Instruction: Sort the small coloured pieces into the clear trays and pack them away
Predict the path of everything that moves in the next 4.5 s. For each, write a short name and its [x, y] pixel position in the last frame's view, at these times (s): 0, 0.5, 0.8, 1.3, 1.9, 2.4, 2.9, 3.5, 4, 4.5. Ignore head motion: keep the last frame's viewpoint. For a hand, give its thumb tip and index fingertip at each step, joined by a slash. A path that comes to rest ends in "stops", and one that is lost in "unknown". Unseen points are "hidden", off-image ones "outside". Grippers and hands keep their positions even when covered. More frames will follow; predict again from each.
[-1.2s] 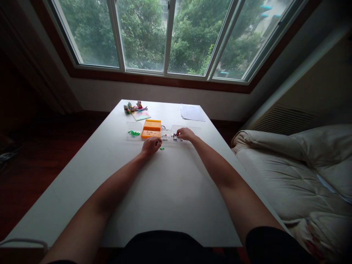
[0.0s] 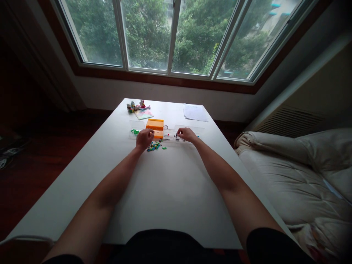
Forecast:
left hand: [152, 134]/[153, 134] [125, 128]/[126, 129] [130, 130]/[131, 130] [163, 146]/[165, 146] [166, 148]/[167, 148] [141, 130]/[142, 130] [134, 129]/[135, 128] [144, 133]/[145, 132] [149, 136]/[150, 136] [154, 140]/[154, 140]
right hand: [179, 135]/[178, 135] [147, 133]/[146, 133] [146, 129]/[144, 129] [171, 137]/[169, 137] [171, 140]/[170, 140] [171, 142]/[169, 142] [169, 147]/[167, 146] [163, 150]/[160, 148] [160, 151]/[159, 150] [165, 148]/[163, 147]

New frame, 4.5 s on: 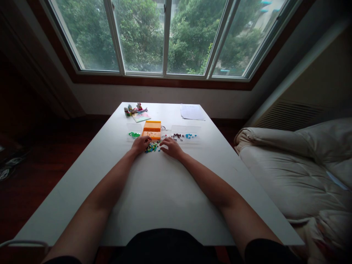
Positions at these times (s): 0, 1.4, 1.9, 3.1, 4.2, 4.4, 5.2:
left hand: [150, 141]/[151, 141] [152, 141]/[151, 141] [148, 135]/[148, 135] [160, 145]/[162, 144] [138, 133]/[141, 132] [139, 134]/[141, 132] [154, 143]/[156, 142]
right hand: [161, 148]/[160, 147] [179, 134]/[176, 134] [163, 146]/[157, 141] [167, 142]/[164, 139] [167, 142]/[164, 141] [167, 142]/[164, 141] [161, 146]/[158, 141]

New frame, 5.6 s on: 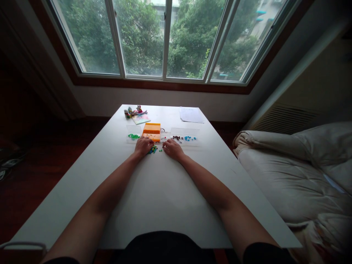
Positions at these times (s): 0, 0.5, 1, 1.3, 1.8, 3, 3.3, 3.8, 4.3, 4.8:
small dark brown piece: hidden hidden [163, 148] [172, 139] [174, 136] hidden hidden hidden hidden hidden
left hand: [153, 144]/[154, 144] [153, 144]/[153, 145] [153, 145]/[154, 145] [154, 146]/[155, 146] [155, 144]/[156, 144] [154, 144]/[156, 143] [154, 144]/[155, 144] [153, 142]/[155, 142] [158, 143]/[158, 143] [161, 145]/[161, 143]
right hand: [164, 148]/[163, 147] [165, 147]/[165, 147] [165, 149]/[164, 149] [173, 138]/[174, 137] [175, 136]/[175, 134] [164, 148]/[160, 144] [163, 148]/[158, 145] [167, 144]/[165, 145] [177, 137]/[175, 135] [165, 145]/[164, 144]

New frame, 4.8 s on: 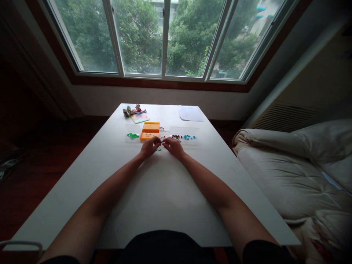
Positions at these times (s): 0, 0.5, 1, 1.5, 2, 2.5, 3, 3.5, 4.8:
small dark brown piece: [162, 143] [163, 142] [179, 136] hidden hidden hidden hidden hidden hidden
left hand: [160, 144]/[160, 143] [160, 144]/[161, 143] [159, 150]/[162, 149] [161, 148]/[161, 149] [138, 134]/[138, 134] [137, 134]/[138, 133] [152, 146]/[152, 146] [148, 145]/[149, 145] [146, 145]/[145, 146]
right hand: [164, 144]/[163, 143] [165, 142]/[165, 143] [180, 133]/[180, 134] [171, 139]/[170, 140] [162, 149]/[159, 148] [164, 147]/[161, 147] stops

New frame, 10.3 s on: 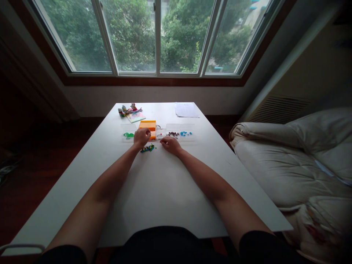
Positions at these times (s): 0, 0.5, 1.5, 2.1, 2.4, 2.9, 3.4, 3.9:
left hand: [150, 133]/[150, 134] [146, 135]/[147, 135] [153, 145]/[154, 145] [153, 144]/[153, 145] [153, 142]/[154, 143] [149, 141]/[151, 142] [148, 140]/[151, 140] [153, 142]/[157, 142]
right hand: [163, 143]/[161, 143] [158, 146]/[153, 146] [161, 145]/[159, 144] [165, 143]/[163, 144] [166, 143]/[162, 141] [167, 139]/[165, 140] [175, 131]/[174, 130] [166, 140]/[162, 138]

